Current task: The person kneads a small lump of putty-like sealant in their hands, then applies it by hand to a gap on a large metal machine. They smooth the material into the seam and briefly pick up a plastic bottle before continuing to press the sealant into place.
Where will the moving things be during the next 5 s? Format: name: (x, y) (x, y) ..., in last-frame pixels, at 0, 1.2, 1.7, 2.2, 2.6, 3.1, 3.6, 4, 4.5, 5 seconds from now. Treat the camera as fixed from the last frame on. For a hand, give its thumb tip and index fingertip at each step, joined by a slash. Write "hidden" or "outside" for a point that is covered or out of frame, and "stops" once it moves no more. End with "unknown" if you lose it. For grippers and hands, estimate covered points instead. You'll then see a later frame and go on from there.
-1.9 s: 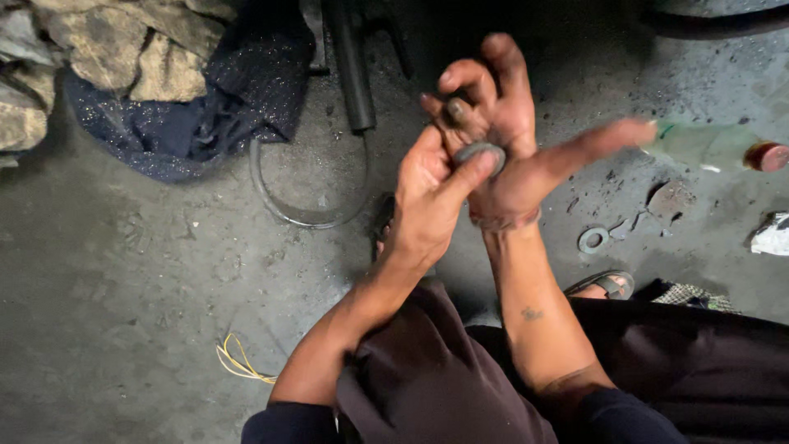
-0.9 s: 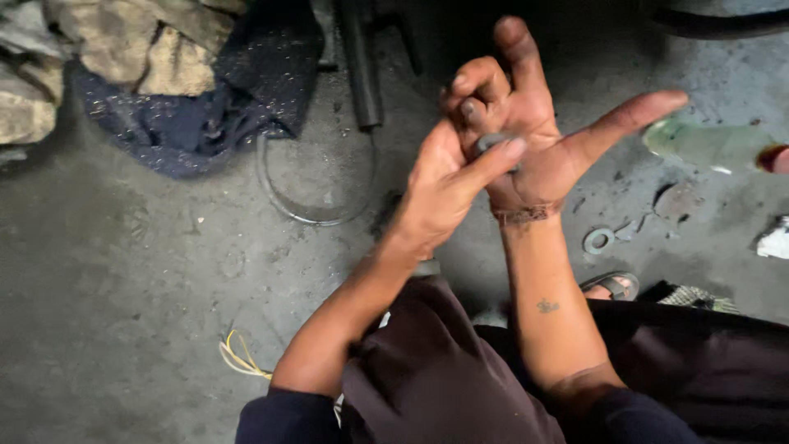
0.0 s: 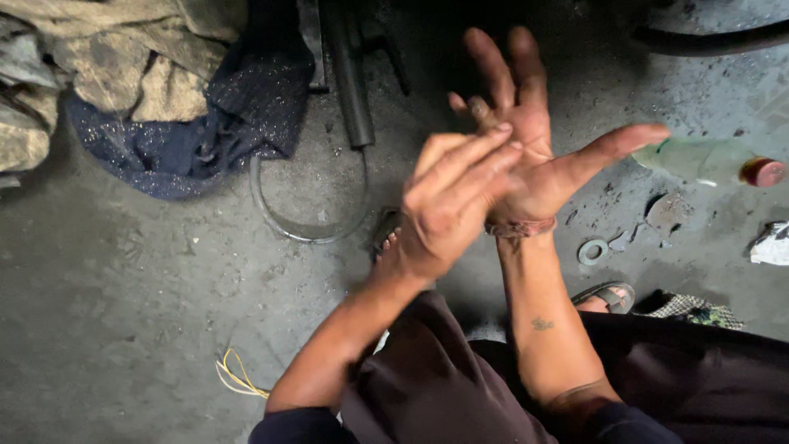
left hand: (519, 179)/(521, 142) (499, 162)/(495, 130) (479, 156)/(489, 116) (488, 148)/(480, 111) (415, 117)/(474, 55) (409, 182)/(411, 13) (328, 19)/outside (301, 17)/outside (343, 9)/outside outside
right hand: (652, 154)/(519, 53) (632, 144)/(480, 91) (625, 136)/(482, 88) (685, 115)/(538, 49) (537, 115)/(491, 16) (382, 158)/(359, 48) (339, 127)/outside (354, 84)/outside outside outside

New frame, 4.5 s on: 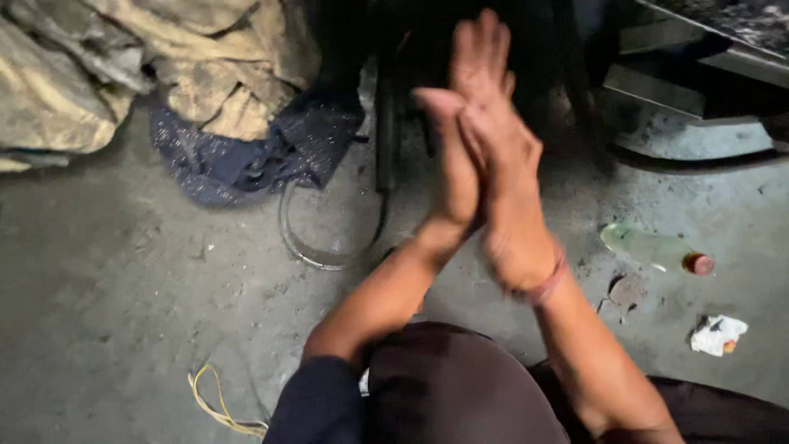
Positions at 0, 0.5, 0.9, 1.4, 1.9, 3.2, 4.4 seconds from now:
small dark grey putty lump: hidden hidden (502, 180) (518, 224) (492, 239) (508, 220) (503, 229)
left hand: (423, 124)/(478, 65) (449, 103)/(485, 42) (511, 191)/(507, 155) (517, 233)/(507, 166) (504, 209)/(495, 185) (504, 227)/(502, 227) (480, 212)/(493, 202)
right hand: (487, 107)/(475, 56) (500, 116)/(488, 70) (636, 170)/(566, 135) (658, 203)/(568, 130) (633, 212)/(518, 136) (637, 240)/(503, 147) (636, 213)/(532, 149)

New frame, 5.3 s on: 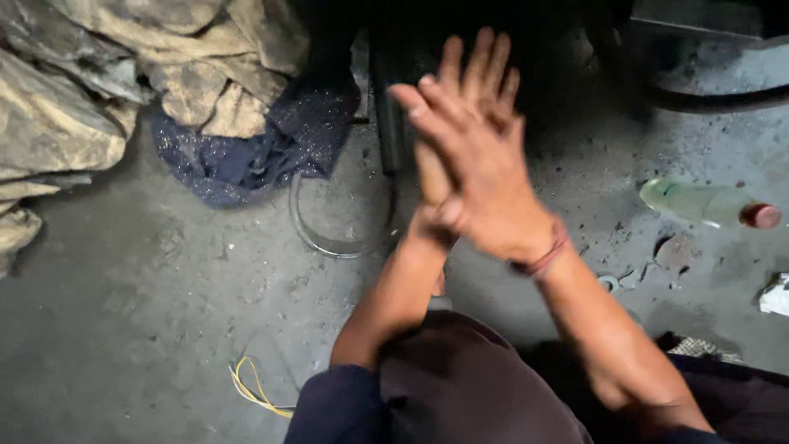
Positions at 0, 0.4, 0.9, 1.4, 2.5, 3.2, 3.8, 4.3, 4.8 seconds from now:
small dark grey putty lump: hidden hidden hidden hidden hidden (534, 194) (538, 177) (558, 191) (551, 190)
left hand: (406, 110)/(472, 50) (393, 105)/(466, 30) (385, 130)/(453, 37) (387, 73)/(472, 5) (540, 154)/(536, 48) (540, 211)/(530, 150) (561, 188)/(535, 155) (533, 190)/(537, 185) (530, 182)/(525, 172)
right hand: (458, 177)/(449, 101) (425, 143)/(433, 20) (422, 132)/(441, 18) (451, 130)/(455, 47) (605, 105)/(603, 15) (720, 141)/(599, 57) (728, 174)/(573, 67) (725, 165)/(605, 83) (697, 169)/(557, 86)

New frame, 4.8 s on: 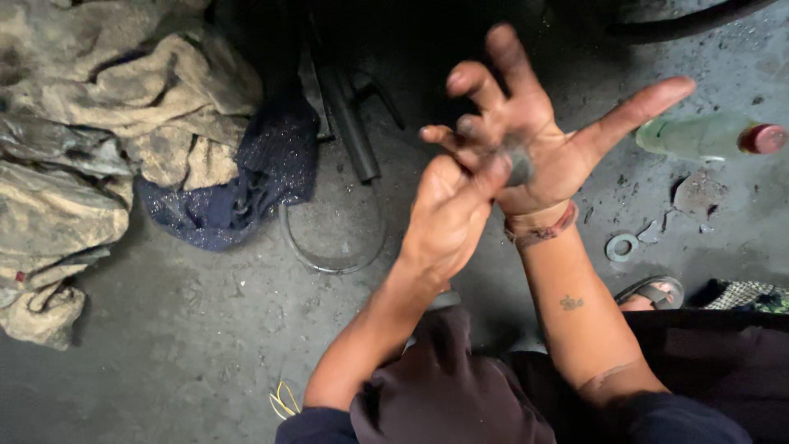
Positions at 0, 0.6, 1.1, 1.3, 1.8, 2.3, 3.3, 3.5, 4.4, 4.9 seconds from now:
left hand: (493, 164)/(491, 153) (515, 184)/(509, 160) (343, 113)/(425, 34) (310, 111)/(387, 6) (303, 96)/outside (249, 75)/outside (283, 34)/outside (266, 16)/outside (262, 70)/outside (236, 54)/outside
right hand: (662, 110)/(485, 68) (667, 112)/(505, 69) (415, 176)/(382, 76) (370, 163)/(352, 28) (355, 161)/(338, 42) (307, 146)/(264, 15) (348, 17)/outside (347, 51)/outside (393, 49)/outside (314, 147)/outside

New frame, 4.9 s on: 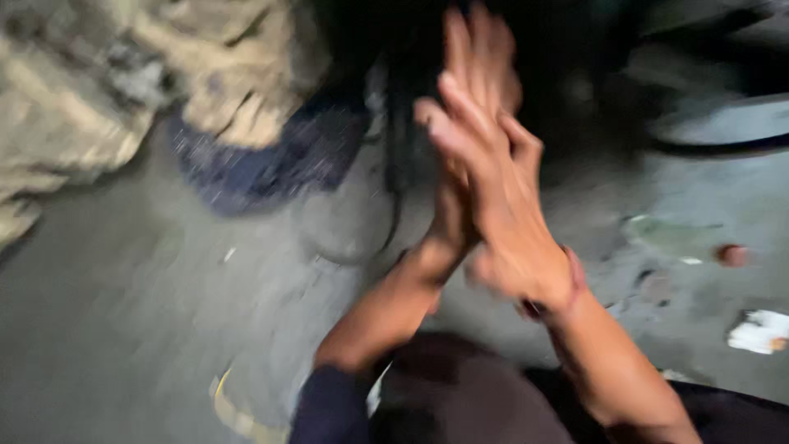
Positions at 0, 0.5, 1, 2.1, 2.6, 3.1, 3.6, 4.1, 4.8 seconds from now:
small dark grey putty lump: hidden hidden hidden (586, 182) (615, 257) (636, 312) (751, 317) outside outside
clear greenish plastic bottle with red cap: (684, 242) (684, 242) (684, 242) (684, 242) (684, 242) (654, 241) (627, 241) (618, 250) hidden
left hand: (409, 142)/(455, 50) (439, 121)/(495, 78) (473, 143)/(478, 132) (592, 191)/(603, 165) (610, 320)/(632, 291) (695, 258)/(762, 223) (602, 167)/(616, 169) (613, 203)/(626, 175) (607, 251)/(639, 207)
right hand: (472, 242)/(443, 105) (468, 132)/(492, 70) (532, 120)/(557, 102) (619, 273)/(636, 247) (602, 333)/(610, 310) (624, 317)/(641, 307) (735, 329)/(737, 327) outside outside

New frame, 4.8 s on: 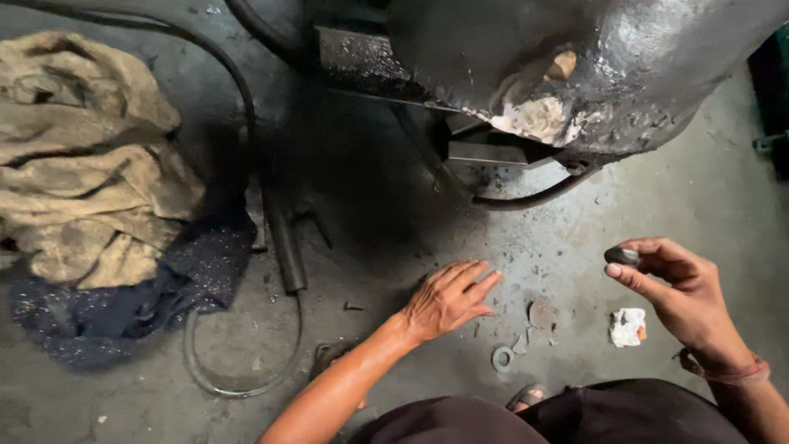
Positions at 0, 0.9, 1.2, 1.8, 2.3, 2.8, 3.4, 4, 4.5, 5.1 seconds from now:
small dark grey putty lump: (623, 257) (629, 263) (627, 261) (628, 263) (626, 265) (639, 267) (626, 267) (622, 266) (624, 272) (624, 273)
left hand: (489, 311)/(495, 271) (476, 133)/(519, 104) (486, 129)/(532, 110) (475, 125)/(486, 90) (519, 147)/(578, 123) (488, 129)/(501, 101) (482, 121)/(560, 90) (494, 140)/(510, 89) (536, 242)/(541, 169) (487, 149)/(524, 129)
right hand: (618, 272)/(620, 255) (624, 277)/(623, 261) (624, 278)/(623, 262) (625, 278)/(623, 261) (623, 280)/(623, 264) (632, 282)/(632, 264) (622, 282)/(621, 265) (620, 282)/(618, 266) (618, 287)/(617, 269) (620, 290)/(619, 272)

